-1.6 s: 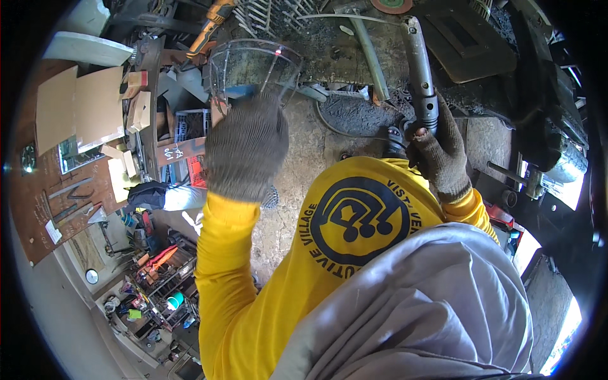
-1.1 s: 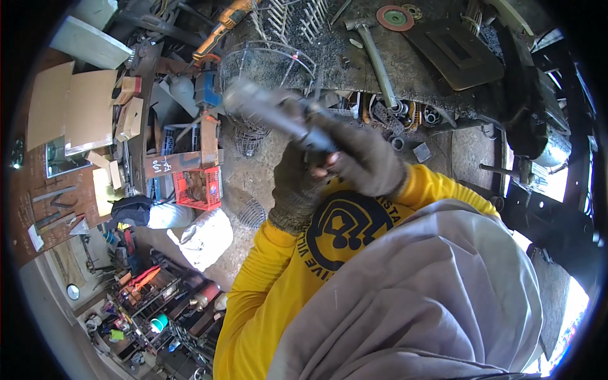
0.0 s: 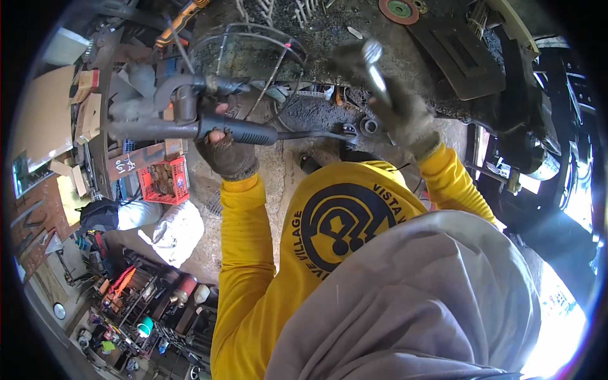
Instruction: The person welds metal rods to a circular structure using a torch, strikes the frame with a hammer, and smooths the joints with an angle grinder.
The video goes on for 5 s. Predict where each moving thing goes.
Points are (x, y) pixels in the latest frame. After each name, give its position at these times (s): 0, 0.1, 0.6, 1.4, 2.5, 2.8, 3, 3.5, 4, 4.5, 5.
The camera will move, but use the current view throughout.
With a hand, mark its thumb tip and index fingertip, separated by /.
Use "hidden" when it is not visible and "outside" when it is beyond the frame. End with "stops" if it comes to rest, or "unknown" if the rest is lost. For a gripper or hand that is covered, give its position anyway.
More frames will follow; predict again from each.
welding electrode holder: (185, 123) (182, 125) (180, 123) (182, 121) (182, 140) (213, 173) (218, 187) (180, 228) (133, 211) (125, 140) (141, 67)
metal-handled hammer: (377, 78) (350, 98) (327, 89) (326, 86) (384, 54) (402, 71) stops
thin curved metal rod: (179, 43) (179, 54) (180, 58) (181, 59) (232, 100) (243, 110) (252, 124) (203, 155) (232, 134) (241, 44) (238, 64)
left hand: (214, 136)/(201, 102) (211, 135)/(193, 104) (206, 138)/(187, 111) (210, 135)/(187, 108) (206, 159)/(189, 122) (248, 202)/(236, 165) (249, 218)/(242, 180) (195, 252)/(201, 216) (144, 227)/(143, 198) (129, 167)/(140, 134) (133, 99)/(151, 79)
right hand: (373, 98)/(377, 80) (358, 120)/(358, 101) (338, 107)/(331, 81) (336, 98)/(328, 72) (385, 74)/(386, 51) (322, 136)/(305, 123) (281, 115)/(263, 114) (215, 121)/(204, 123) (242, 151)/(242, 154) (247, 98)/(250, 82) (233, 120)/(247, 103)

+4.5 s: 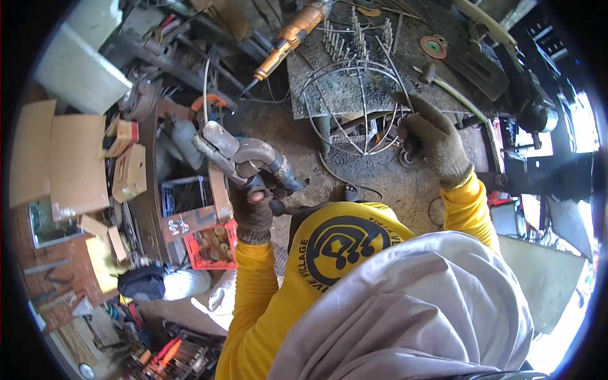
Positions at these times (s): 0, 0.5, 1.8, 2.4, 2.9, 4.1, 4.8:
welding electrode holder: (242, 163) (253, 89) (288, 85) (293, 94) (294, 103) (290, 98) (302, 94)
thin curved metal rod: (395, 73) (381, 89) (332, 74) (328, 74) (328, 84) stops
left hand: (259, 190)/(255, 161) (252, 119)/(261, 105) (280, 97)/(302, 96) (288, 109)/(300, 102) (292, 122)/(307, 108) (289, 111)/(307, 98) (291, 111)/(305, 108)
right hand: (412, 111)/(397, 103) (397, 129)/(399, 118) (344, 94)/(349, 88) (336, 94)/(340, 88) (332, 116)/(336, 101) (334, 123)/(336, 104) (334, 118)/(336, 99)

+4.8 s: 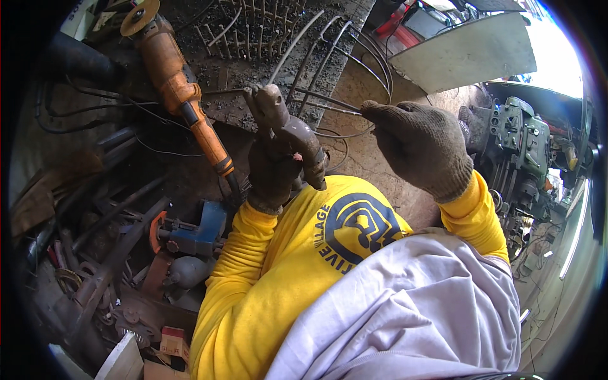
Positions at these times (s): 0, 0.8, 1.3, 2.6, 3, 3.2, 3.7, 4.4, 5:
welding electrode holder: (285, 131) (279, 135) (252, 177) (224, 213) (166, 297) (170, 290) (182, 271) (267, 196) (251, 184)
thin curved metal rod: (331, 99) (333, 102) (333, 102) (351, 95) (348, 80) (341, 83) (322, 90) (350, 86) (350, 93)
left hand: (306, 159)/(305, 139) (301, 158)/(295, 140) (275, 182)/(262, 163) (241, 212)/(236, 191) (153, 283)/(182, 265) (181, 300)/(166, 256) (192, 272)/(192, 230) (291, 227)/(274, 184) (275, 204)/(232, 155)
right hand: (385, 128)/(367, 109) (380, 134)/(369, 116) (374, 128)/(369, 114) (398, 119)/(390, 107) (387, 95)/(379, 83) (378, 98)/(374, 90) (360, 98)/(356, 87) (394, 109)/(391, 100) (394, 116)/(389, 106)

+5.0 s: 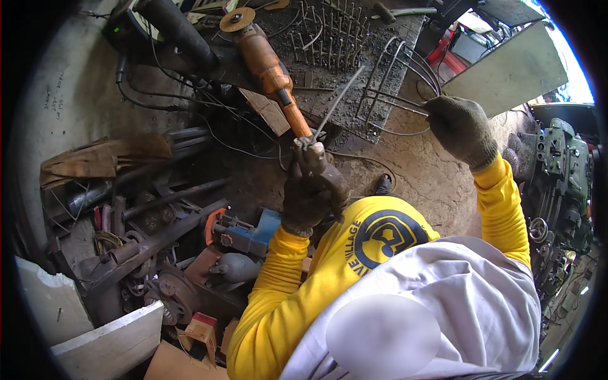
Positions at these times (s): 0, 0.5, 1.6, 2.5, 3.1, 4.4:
welding electrode holder: (318, 171) (263, 167) (305, 171) (295, 184) (293, 179) (311, 173)
thin curved metal rod: (399, 99) (401, 100) (407, 103) (408, 103) (408, 103) (417, 105)
left hand: (337, 191)/(304, 146) (292, 173)/(250, 145) (322, 177)/(311, 156) (303, 183)/(303, 173) (280, 179)/(302, 172) (296, 175)/(315, 168)
right hand: (433, 116)/(429, 109) (436, 117)/(432, 110) (441, 124)/(439, 115) (442, 126)/(441, 117) (441, 124)/(438, 115) (446, 123)/(441, 112)

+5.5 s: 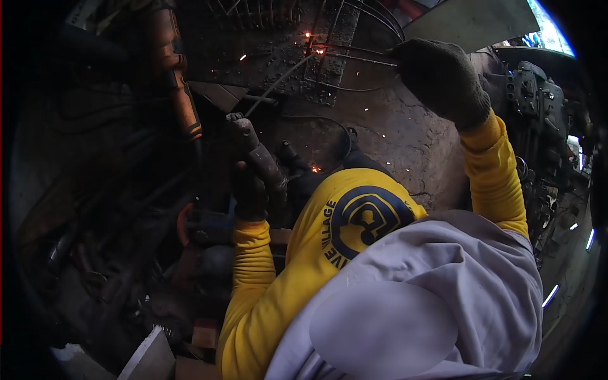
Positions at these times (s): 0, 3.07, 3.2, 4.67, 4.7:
left hand: (258, 166)/(250, 155) (258, 158)/(240, 144) (256, 162)/(249, 152) (253, 156)/(242, 138) (253, 158)/(243, 144)

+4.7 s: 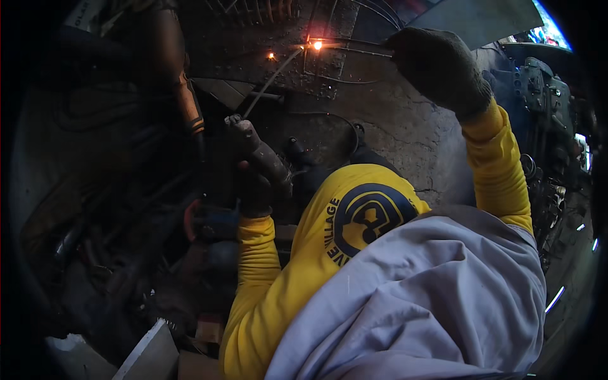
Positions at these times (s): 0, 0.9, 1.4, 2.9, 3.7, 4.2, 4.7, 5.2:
welding electrode holder: (258, 154) (254, 155) (252, 158) (254, 157) (245, 158) (253, 190) (297, 209) (246, 163)
metal-handled hammer: hidden hidden hidden hidden hidden outside outside (388, 101)
thin curved metal rod: (353, 41) (348, 40) (349, 68) (334, 67) (407, 21) outside outside hidden
left hand: (254, 155)/(244, 141) (240, 164)/(254, 152) (259, 163)/(236, 151) (243, 168)/(252, 153) (254, 168)/(240, 146) (265, 182)/(260, 175) (298, 197)/(288, 190) (235, 176)/(246, 152)
right hand: (397, 56)/(389, 44) (395, 54)/(389, 44) (395, 88)/(394, 80) (378, 91)/(380, 84) (435, 64)/(431, 53) outside outside (385, 117)/(378, 102)

